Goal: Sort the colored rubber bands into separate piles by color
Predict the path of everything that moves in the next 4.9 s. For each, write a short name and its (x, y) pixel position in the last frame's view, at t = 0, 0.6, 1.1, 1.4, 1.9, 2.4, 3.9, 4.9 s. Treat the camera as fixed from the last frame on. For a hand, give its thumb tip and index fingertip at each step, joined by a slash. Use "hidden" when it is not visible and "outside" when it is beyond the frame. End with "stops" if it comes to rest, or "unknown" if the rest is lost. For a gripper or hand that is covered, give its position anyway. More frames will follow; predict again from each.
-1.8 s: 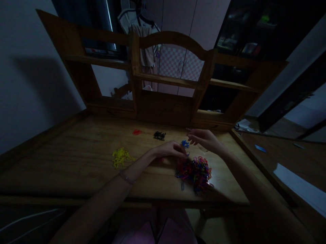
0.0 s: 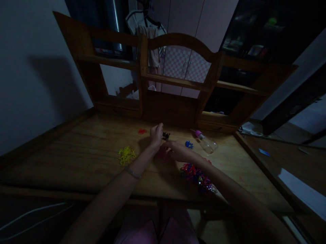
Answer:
left hand: (162, 124)/(160, 130) (169, 124)/(165, 132) (180, 135)/(177, 141) (177, 135)/(175, 140) (177, 135)/(175, 140) (177, 135)/(175, 140) (192, 146)/(191, 149) (193, 152)/(191, 149)
right hand: (171, 153)/(162, 153) (183, 151)/(173, 152) (215, 163)/(207, 160) (208, 183)/(199, 174) (199, 182)/(194, 173) (197, 182)/(203, 183) (205, 165)/(205, 169) (199, 164)/(200, 164)

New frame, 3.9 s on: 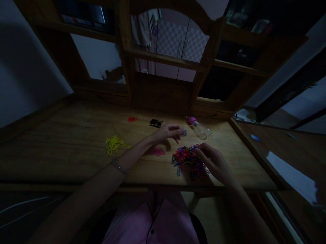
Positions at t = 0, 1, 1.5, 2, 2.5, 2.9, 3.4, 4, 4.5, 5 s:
left hand: (184, 133)/(183, 135) (185, 138)/(184, 136) (179, 132)/(179, 130) (180, 133)/(182, 131) (179, 132)/(181, 131) (178, 127)/(179, 127) stops
right hand: (197, 151)/(197, 155) (192, 150)/(192, 151) (198, 152)/(194, 149) (201, 152)/(198, 149) (196, 154)/(190, 151) (188, 155)/(182, 151) (187, 158)/(185, 158) (189, 162)/(184, 157) (190, 160)/(189, 159) (200, 158)/(200, 157)

